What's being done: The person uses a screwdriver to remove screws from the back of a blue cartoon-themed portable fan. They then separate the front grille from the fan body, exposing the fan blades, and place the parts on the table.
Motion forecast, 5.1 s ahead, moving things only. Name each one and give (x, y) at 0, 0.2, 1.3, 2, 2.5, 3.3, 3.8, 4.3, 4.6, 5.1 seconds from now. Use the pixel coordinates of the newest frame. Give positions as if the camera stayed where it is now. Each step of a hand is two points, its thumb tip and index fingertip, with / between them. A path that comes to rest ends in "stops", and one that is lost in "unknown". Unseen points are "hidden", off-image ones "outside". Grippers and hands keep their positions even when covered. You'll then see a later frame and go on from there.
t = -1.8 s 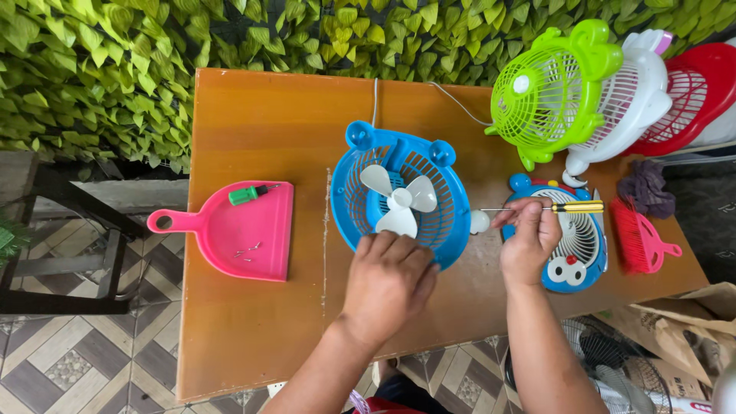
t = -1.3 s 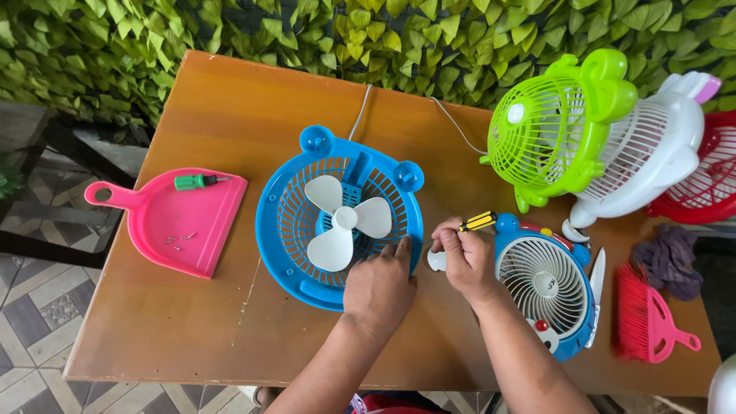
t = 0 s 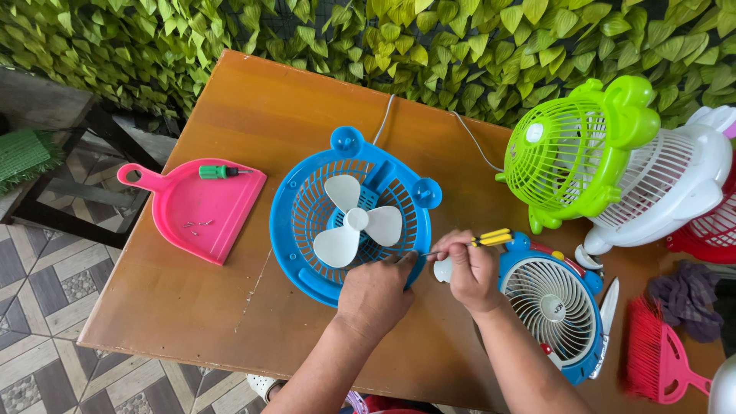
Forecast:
blue fan body with white blades: (352, 221) (352, 221) (350, 219) (340, 216) (337, 198) (333, 207) (333, 207) (332, 207) stops
yellow and black screwdriver: (469, 243) (473, 245) (472, 257) (481, 258) (450, 250) (394, 236) (402, 253) (398, 249) (410, 253) (415, 249)
left hand: (404, 291)/(413, 254) (402, 289)/(413, 254) (397, 292)/(408, 257) (395, 280)/(400, 246) (342, 215)/(340, 183) (348, 231)/(347, 199) (352, 235)/(352, 203) (356, 238)/(353, 204) (362, 246)/(359, 210) (360, 243)/(356, 207)
right hand: (446, 243)/(439, 249) (449, 243)/(439, 250) (446, 253)/(437, 254) (453, 258)/(440, 252) (412, 261)/(412, 242) (394, 241)/(384, 233) (404, 246)/(390, 257) (407, 255)/(407, 212) (419, 247)/(404, 215) (430, 247)/(424, 215)

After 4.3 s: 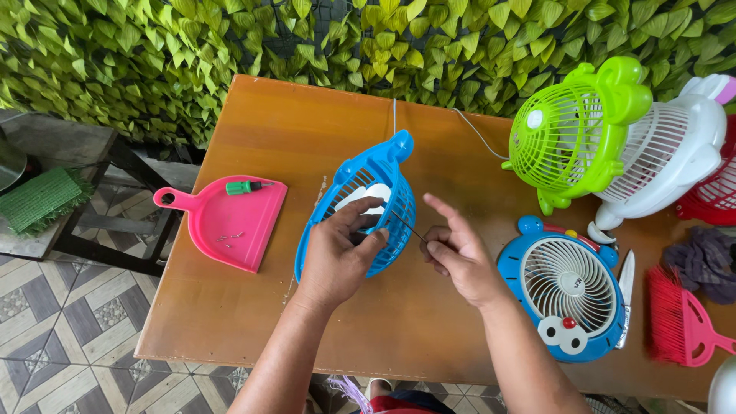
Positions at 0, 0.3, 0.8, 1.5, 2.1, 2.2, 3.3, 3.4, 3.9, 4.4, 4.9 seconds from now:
blue fan body with white blades: (361, 207) (358, 210) (358, 209) (360, 209) (362, 211) (363, 212) (399, 246) (399, 246) (400, 240) stops
yellow and black screwdriver: (423, 240) (434, 243) (438, 240) (439, 239) (443, 242) (443, 250) (523, 280) (534, 282) (482, 283) (564, 296) (505, 281)
left hand: (386, 233)/(378, 202) (392, 240)/(384, 208) (390, 238)/(381, 205) (396, 237)/(390, 205) (401, 237)/(393, 204) (403, 238)/(397, 204) (447, 314)/(446, 290) (448, 315)/(446, 289) (449, 309)/(444, 288) stops
right hand: (432, 246)/(428, 206) (442, 237)/(424, 210) (453, 237)/(442, 207) (449, 244)/(449, 209) (453, 245)/(453, 210) (453, 246)/(446, 217) (524, 284)/(519, 274) (540, 286)/(537, 276) (478, 286)/(473, 278) (564, 300)/(563, 290) (504, 293)/(497, 278)

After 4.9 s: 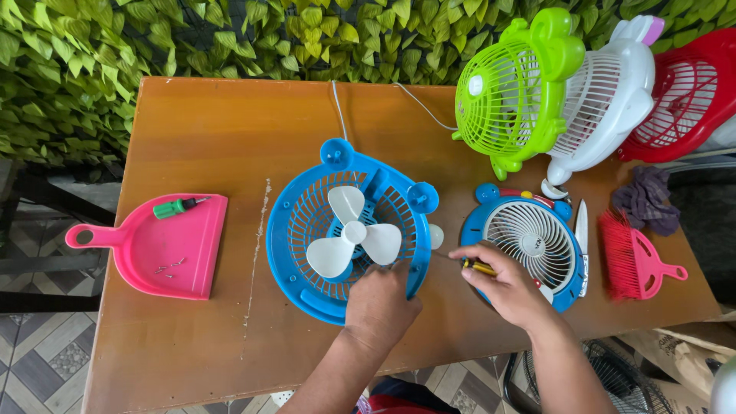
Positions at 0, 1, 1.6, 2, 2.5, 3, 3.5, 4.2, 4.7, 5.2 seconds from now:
blue fan body with white blades: (351, 236) (347, 234) (347, 235) (347, 234) (348, 235) (349, 236) (350, 236) (326, 224) (334, 225) (316, 231)
yellow and black screwdriver: (462, 261) (476, 247) (467, 257) (462, 257) (461, 256) (459, 255) (449, 261) (416, 284) (395, 298) (415, 287)
left hand: (410, 297)/(402, 276) (409, 294)/(401, 269) (408, 294)/(402, 280) (409, 294)/(403, 280) (411, 295)/(403, 283) (410, 296)/(403, 287) (410, 298)/(401, 288) (387, 277)/(380, 265) (372, 281)/(365, 257) (282, 274)/(242, 228)
right hand: (463, 273)/(454, 259) (457, 259)/(451, 258) (444, 259)/(438, 259) (440, 258)/(435, 260) (439, 257)/(434, 259) (438, 258)/(433, 261) (431, 262)/(428, 266) (385, 284)/(385, 279) (395, 296)/(396, 289) (415, 279)/(408, 269)

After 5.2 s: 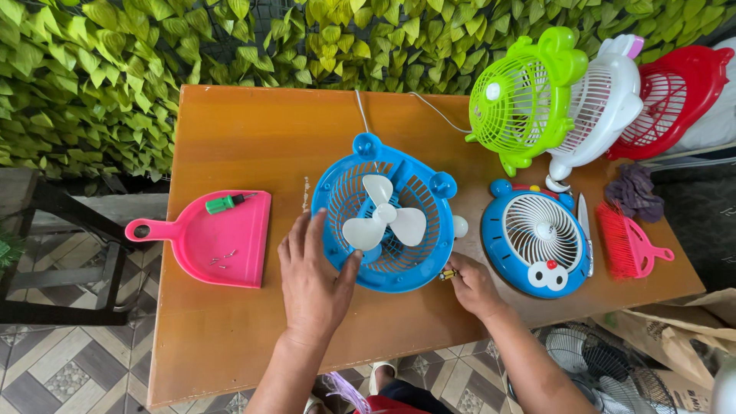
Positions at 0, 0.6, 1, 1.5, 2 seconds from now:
blue fan body with white blades: (384, 216) (379, 217) (394, 234) (395, 229) (390, 227)
yellow and black screwdriver: (450, 274) (425, 289) (479, 249) (214, 246) (217, 212)
left hand: (352, 257)/(319, 215) (334, 241)/(311, 223) (346, 263)/(319, 230) (342, 271)/(343, 254) (339, 267)/(332, 242)
right hand: (448, 267)/(442, 258) (428, 282)/(420, 270) (459, 236)/(460, 231) (242, 229)/(236, 223) (230, 206)/(226, 203)

